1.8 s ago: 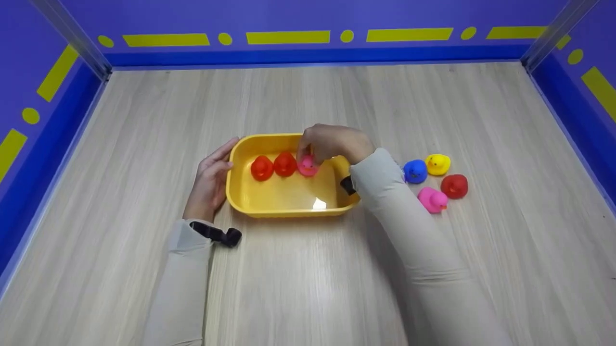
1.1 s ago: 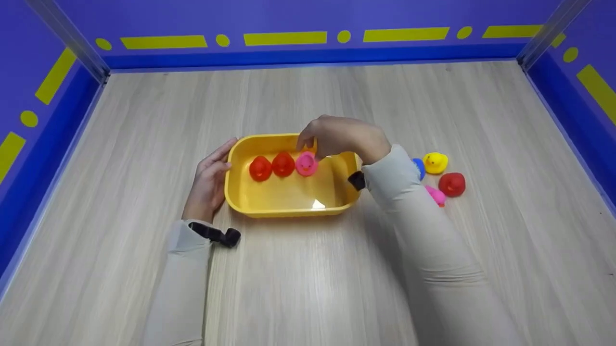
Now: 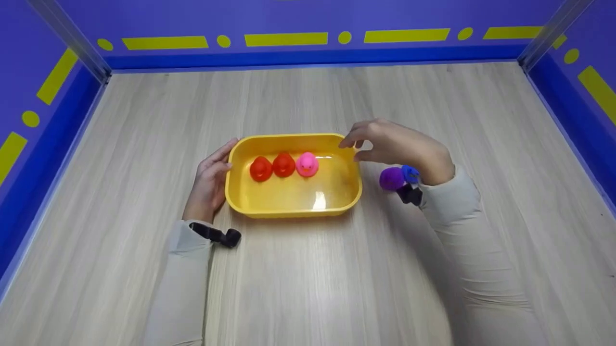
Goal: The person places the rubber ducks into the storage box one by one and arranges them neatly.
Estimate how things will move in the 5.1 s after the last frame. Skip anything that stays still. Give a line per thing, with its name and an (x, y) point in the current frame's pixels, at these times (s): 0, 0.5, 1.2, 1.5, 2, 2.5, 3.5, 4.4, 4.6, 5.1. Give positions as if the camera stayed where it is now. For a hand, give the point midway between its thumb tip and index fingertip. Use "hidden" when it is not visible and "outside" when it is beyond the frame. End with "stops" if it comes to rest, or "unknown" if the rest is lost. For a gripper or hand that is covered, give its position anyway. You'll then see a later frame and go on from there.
purple rubber duck: (391, 179) (391, 179) (391, 179) (390, 179) (390, 179) (389, 179) (388, 177) (384, 162) (381, 159) (370, 148)
right hand: (352, 161) (372, 168) (386, 180) (391, 183) (394, 186) (394, 185) (392, 185) (388, 170) (385, 166) (375, 159)

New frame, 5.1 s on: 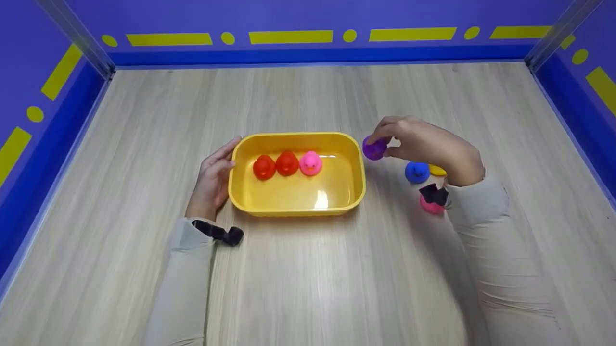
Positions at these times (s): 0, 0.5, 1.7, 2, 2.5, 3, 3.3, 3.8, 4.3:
purple rubber duck: (374, 148) (364, 145) (342, 149) (336, 151) (334, 155) (332, 160) (332, 161) stops
right hand: (379, 158) (369, 156) (346, 157) (340, 159) (337, 161) (336, 164) stops

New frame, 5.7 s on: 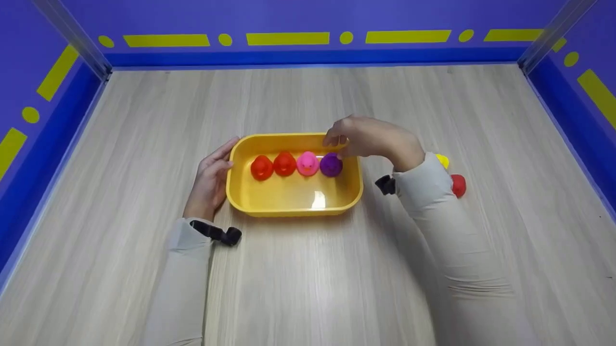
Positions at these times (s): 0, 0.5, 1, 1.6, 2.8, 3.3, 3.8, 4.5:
right hand: (336, 157) (349, 155) (374, 158) (395, 167) (413, 176) (418, 178) stops

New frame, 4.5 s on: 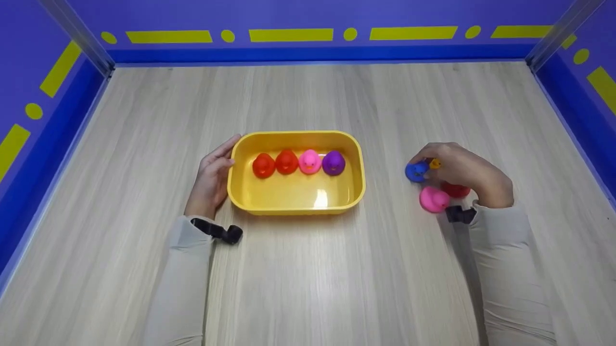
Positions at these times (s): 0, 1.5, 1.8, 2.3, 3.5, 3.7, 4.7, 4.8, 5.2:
blue rubber duck: (417, 172) (406, 163) (402, 160) (395, 153) (374, 143) (369, 141) (337, 144) (334, 145) (320, 149)
right hand: (422, 176) (412, 169) (406, 166) (398, 160) (378, 149) (373, 149) (341, 149) (338, 150) (324, 156)

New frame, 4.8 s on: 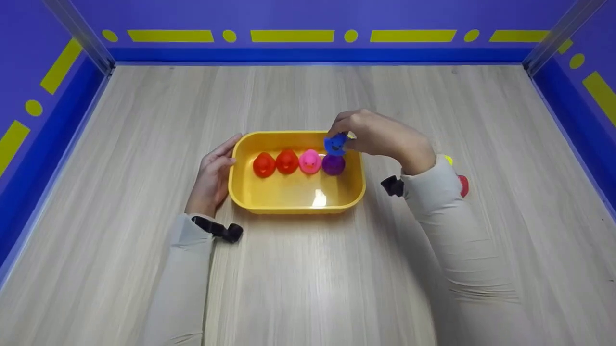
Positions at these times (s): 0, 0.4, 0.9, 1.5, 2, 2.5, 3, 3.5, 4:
blue rubber duck: (335, 145) (321, 149) (305, 156) (288, 166) (276, 175) (268, 182) (263, 186) stops
right hand: (338, 150) (324, 156) (307, 163) (291, 173) (279, 182) (272, 187) (268, 190) stops

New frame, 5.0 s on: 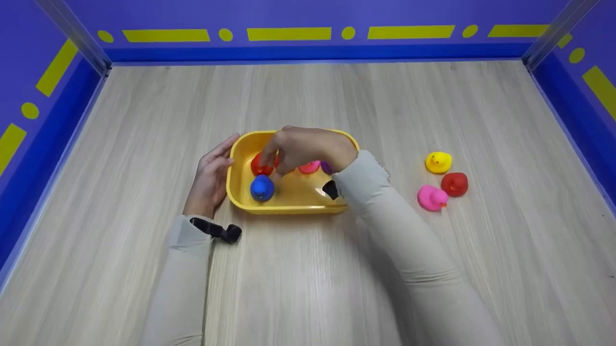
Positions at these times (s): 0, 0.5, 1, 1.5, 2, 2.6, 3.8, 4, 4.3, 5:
right hand: (272, 178) (292, 165) (326, 152) (359, 148) (397, 148) (424, 152) (440, 165) (439, 166) (438, 166) (435, 163)

